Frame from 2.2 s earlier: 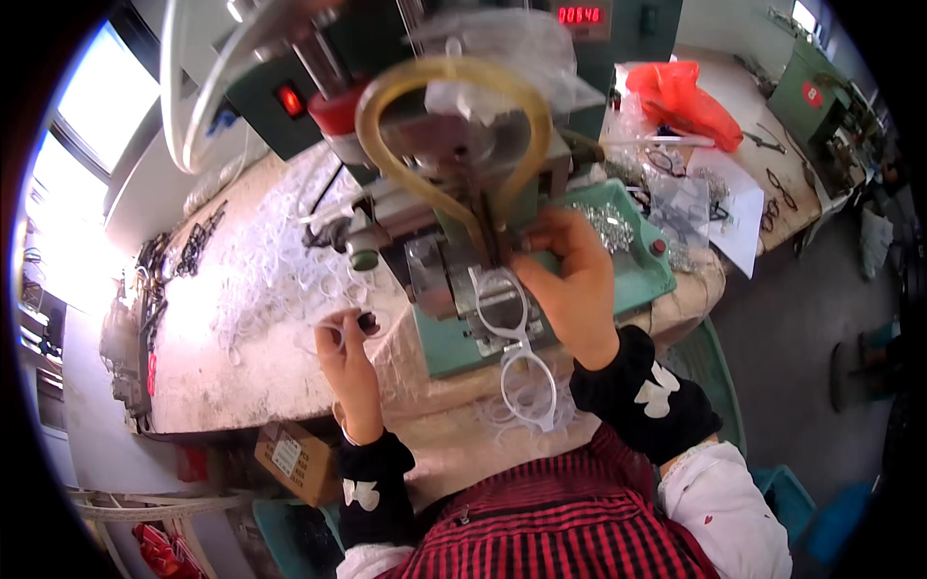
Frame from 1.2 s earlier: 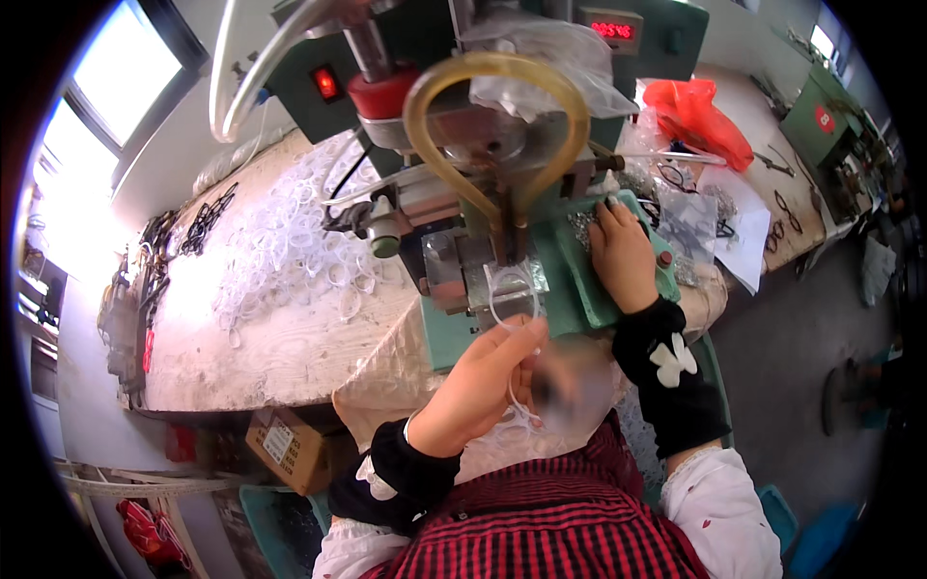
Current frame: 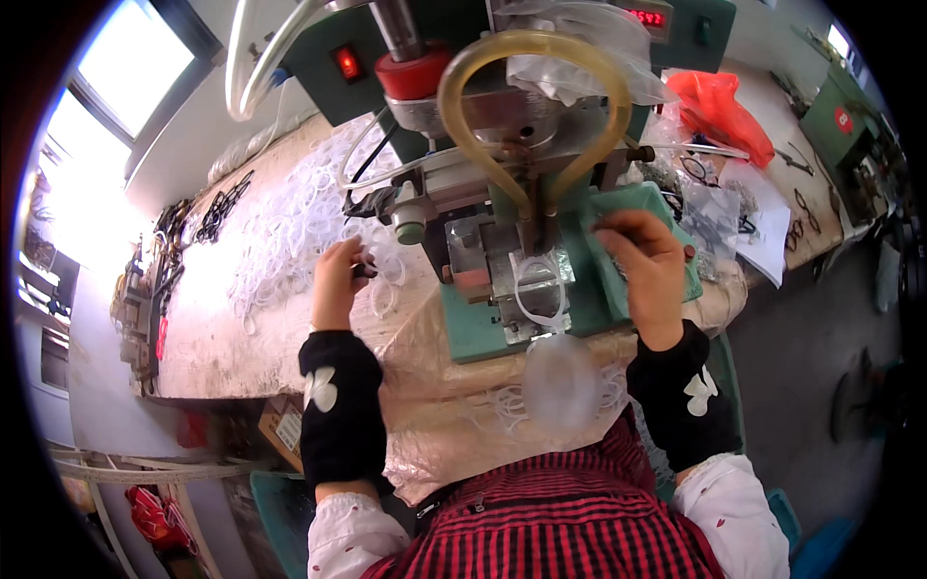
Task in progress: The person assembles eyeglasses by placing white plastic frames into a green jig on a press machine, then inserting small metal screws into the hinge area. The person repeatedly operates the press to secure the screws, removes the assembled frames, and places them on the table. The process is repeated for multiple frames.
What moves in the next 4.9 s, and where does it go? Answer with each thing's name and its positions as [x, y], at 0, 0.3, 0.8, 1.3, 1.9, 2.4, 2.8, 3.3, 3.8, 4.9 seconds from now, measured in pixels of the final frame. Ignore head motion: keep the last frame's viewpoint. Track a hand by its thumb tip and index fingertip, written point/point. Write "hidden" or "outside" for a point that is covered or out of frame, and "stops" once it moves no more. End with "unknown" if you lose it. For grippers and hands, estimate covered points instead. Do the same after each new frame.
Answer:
white plastic eyeglass frame: hidden [326, 266] [554, 337] [546, 332] [550, 334] [550, 334] [550, 334] hidden hidden hidden
white plastic eyeglass frame: hidden hidden hidden hidden hidden hidden [351, 289] [549, 341] [566, 339] [550, 334]
left hand: [356, 239]/[360, 244] [304, 248]/[310, 244] [531, 361]/[557, 338] [506, 356]/[514, 341] [386, 289]/[382, 284] [312, 291]/[327, 289] [331, 293]/[363, 267] [532, 357]/[563, 340] [537, 372]/[534, 333] [368, 284]/[378, 280]
right hand: [602, 239]/[601, 223] [551, 247]/[568, 204] [594, 237]/[594, 217] [606, 228]/[609, 218] [599, 230]/[600, 216] [570, 246]/[576, 227] [543, 248]/[557, 205] [639, 219]/[646, 186] [612, 251]/[616, 248] [554, 242]/[565, 209]

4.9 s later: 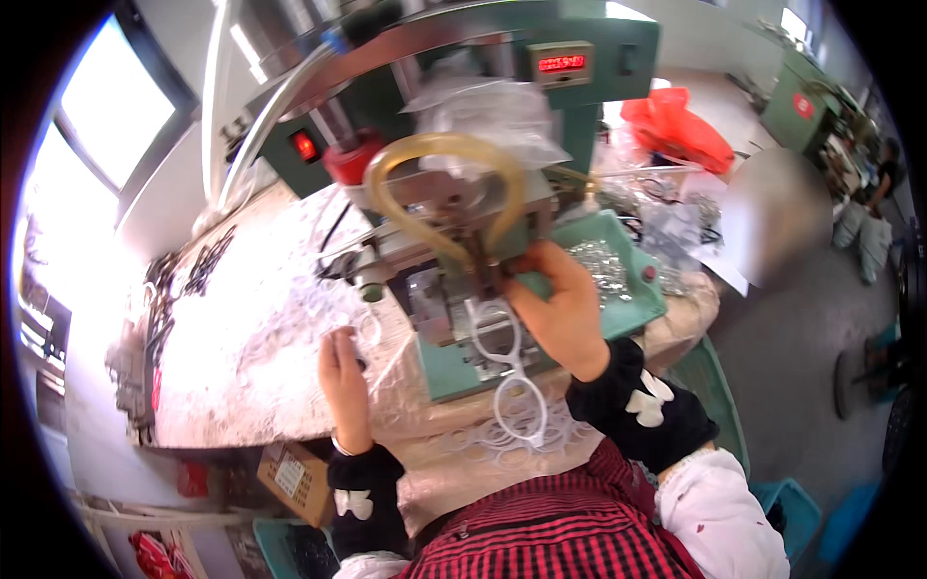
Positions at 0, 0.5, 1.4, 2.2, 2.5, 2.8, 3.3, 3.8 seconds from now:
white plastic eyeglass frame: [345, 330] [327, 331] [506, 383] [506, 383] [506, 383] [506, 383] hidden hidden
white plastic eyeglass frame: hidden hidden hidden hidden [321, 330] [287, 348] [515, 376] [514, 371]
left hand: [344, 338]/[353, 334] [344, 339]/[354, 317] [445, 439]/[427, 421] [261, 328]/[255, 321] [334, 336]/[332, 347] [286, 349]/[302, 332] [506, 389]/[533, 372] [426, 435]/[417, 414]
right hand: [508, 286]/[515, 254] [491, 312]/[495, 258] [550, 289]/[555, 282] [583, 312]/[585, 296] [504, 297]/[510, 261] [489, 300]/[497, 247] [613, 286]/[622, 255] [592, 272]/[592, 268]

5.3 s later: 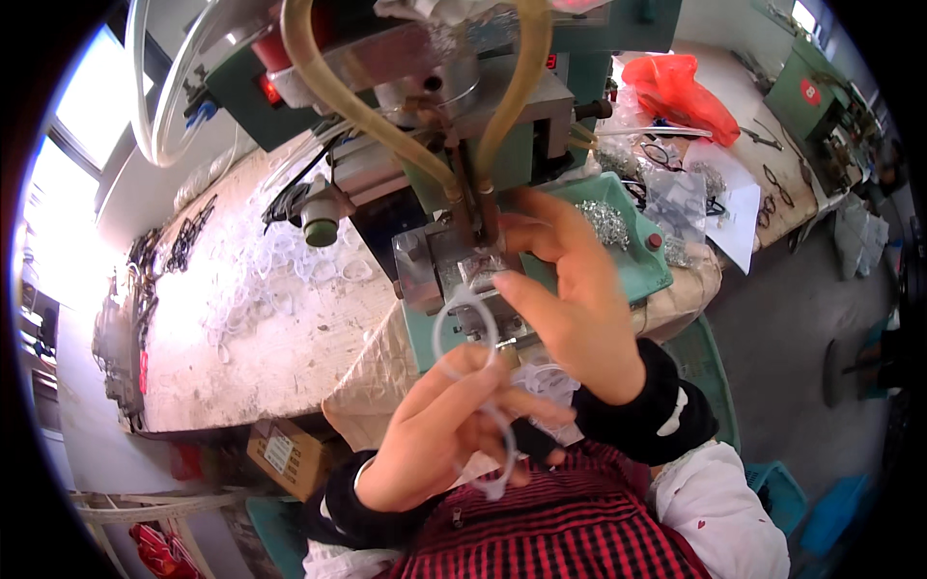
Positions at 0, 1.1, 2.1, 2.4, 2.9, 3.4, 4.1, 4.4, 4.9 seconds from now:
white plastic eyeglass frame: [478, 388] [508, 345] [508, 345] hidden hidden hidden hidden hidden hidden
white plastic eyeglass frame: hidden hidden [288, 329] [358, 337] [524, 341] [517, 343] [507, 346] [507, 346] hidden
white plastic eyeglass frame: hidden hidden hidden hidden hidden hidden hidden [278, 319] [514, 341]
left hand: [481, 357]/[498, 375] [320, 265]/[316, 259] [275, 325]/[283, 292] [394, 325]/[392, 307] [510, 361]/[531, 349] [353, 243]/[348, 227] [330, 289]/[300, 255] [278, 326]/[285, 290] [505, 358]/[525, 342]
right hand: [499, 281]/[514, 193] [603, 252]/[604, 240] [493, 255]/[508, 204] [503, 273]/[512, 210] [613, 266]/[625, 253] [563, 236]/[572, 229] [525, 248]/[527, 217] [493, 258]/[504, 202] [615, 211]/[613, 191]

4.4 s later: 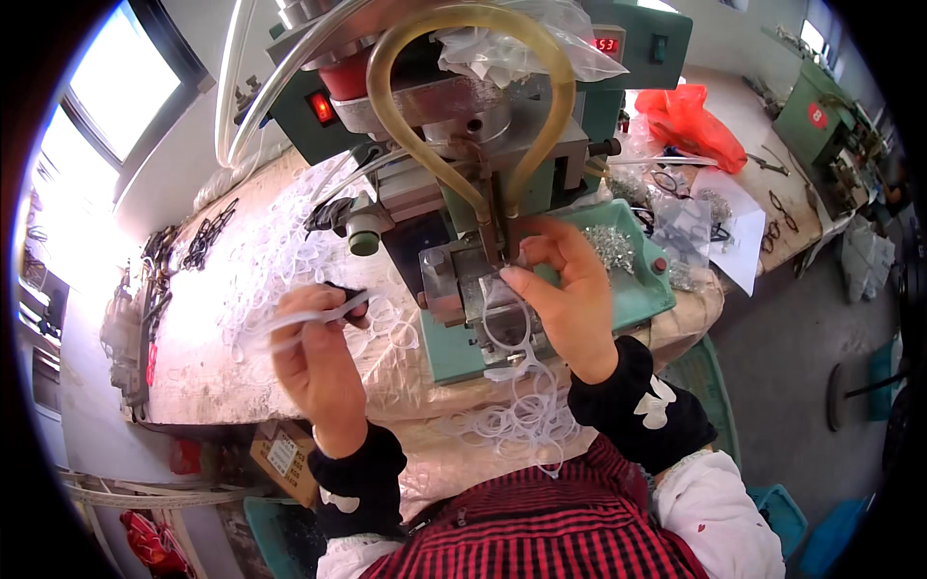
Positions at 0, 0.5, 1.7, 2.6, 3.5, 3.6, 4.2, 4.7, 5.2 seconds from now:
white plastic eyeglass frame: [307, 318] [527, 354] [535, 351] hidden hidden hidden hidden hidden hidden
white plastic eyeglass frame: hidden hidden hidden [472, 380] [523, 353] [523, 353] [523, 353] [523, 353] hidden
white plastic eyeglass frame: hidden hidden hidden hidden hidden hidden [329, 286] [335, 306] [524, 354]
left hand: [316, 321]/[324, 290] [519, 365]/[538, 351] [372, 315]/[361, 289] [465, 383]/[476, 365] [335, 348]/[317, 328] [312, 303]/[306, 289] [341, 298]/[335, 297] [337, 309]/[344, 287] [518, 369]/[539, 356]
right hand: [513, 275]/[525, 225] [625, 237]/[624, 218] [637, 296]/[636, 285] [521, 286]/[532, 230] [623, 285]/[622, 275] [617, 276]/[616, 267] [598, 297]/[600, 283] [507, 271]/[526, 227] [629, 271]/[634, 250]

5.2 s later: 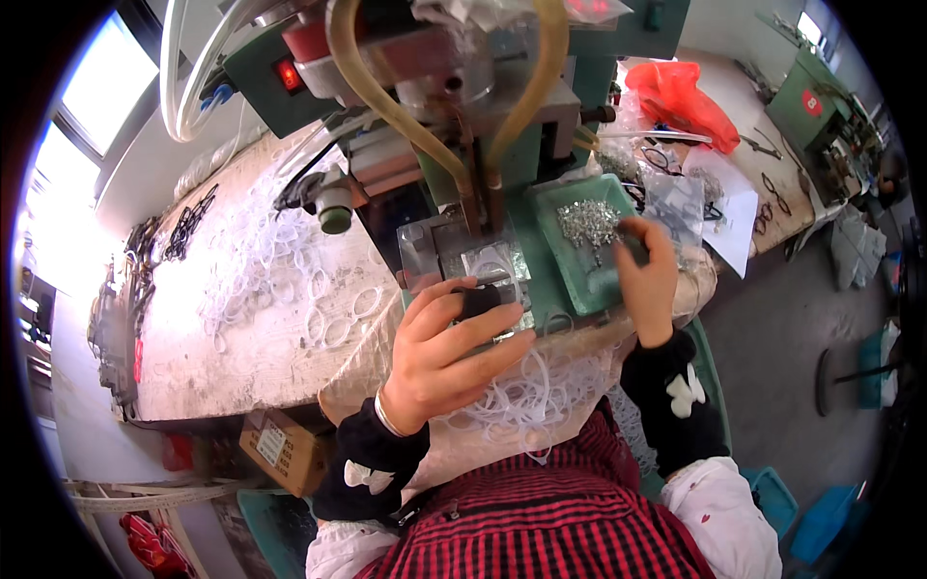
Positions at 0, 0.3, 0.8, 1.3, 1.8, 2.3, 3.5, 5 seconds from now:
white plastic eyeglass frame: hidden hidden hidden [286, 270] [319, 306] [511, 335] [506, 329] [506, 329]
left hand: [503, 352]/[526, 338] [503, 358]/[524, 339] [300, 308]/[308, 297] [303, 278]/[304, 281] [314, 311]/[323, 289] [501, 351]/[524, 335] [359, 249]/[359, 240] [529, 419]/[507, 362]
right hand: [619, 246]/[624, 224] [604, 260]/[606, 254] [581, 238]/[580, 227] [543, 256]/[548, 223] [497, 247]/[512, 198] [616, 245]/[618, 224] [630, 277]/[629, 269] [615, 263]/[619, 256]

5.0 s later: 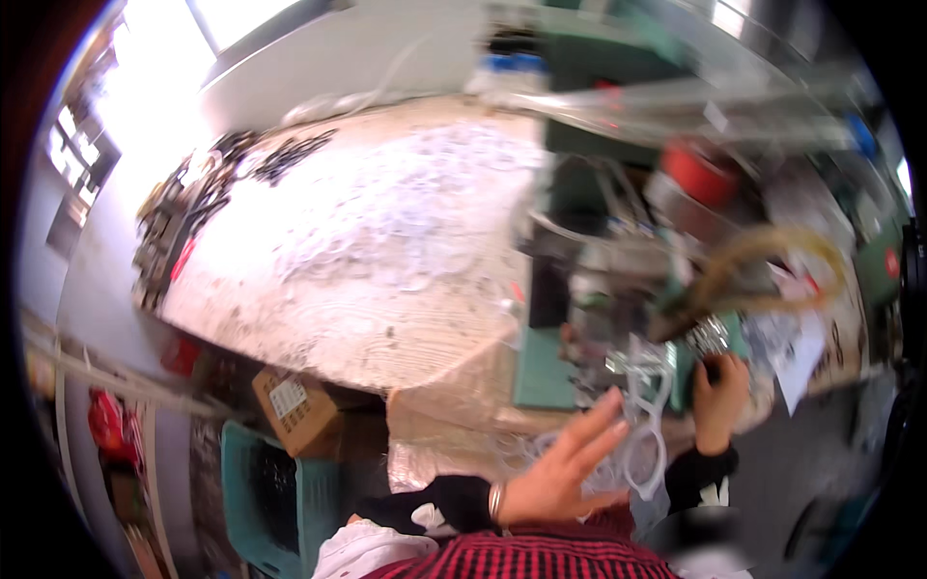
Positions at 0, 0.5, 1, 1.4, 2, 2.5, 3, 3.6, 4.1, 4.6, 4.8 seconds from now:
white plastic eyeglass frame: hidden hidden hidden [502, 363] [662, 428] [654, 427] [654, 427] [654, 427] [654, 427] hidden hidden
white plastic eyeglass frame: hidden hidden hidden hidden hidden hidden hidden [440, 279] [541, 292] [642, 433] [635, 424]
left hand: [613, 491]/[627, 441] [521, 170]/[524, 151] [466, 275]/[459, 267] [479, 354]/[515, 310] [626, 432]/[661, 421] [588, 424]/[612, 408] [444, 233]/[418, 192] [465, 289]/[472, 291] [558, 250]/[575, 258] [663, 411]/[659, 431] [656, 396]/[653, 418]
right hand: [705, 369]/[711, 364] [719, 366]/[726, 360] [696, 358]/[702, 347] [657, 339]/[685, 293] [734, 336]/[750, 311] [700, 335]/[704, 331] [707, 343]/[710, 336] [680, 342]/[688, 319] [664, 342]/[682, 296] [701, 367]/[699, 341] [733, 354]/[739, 331]

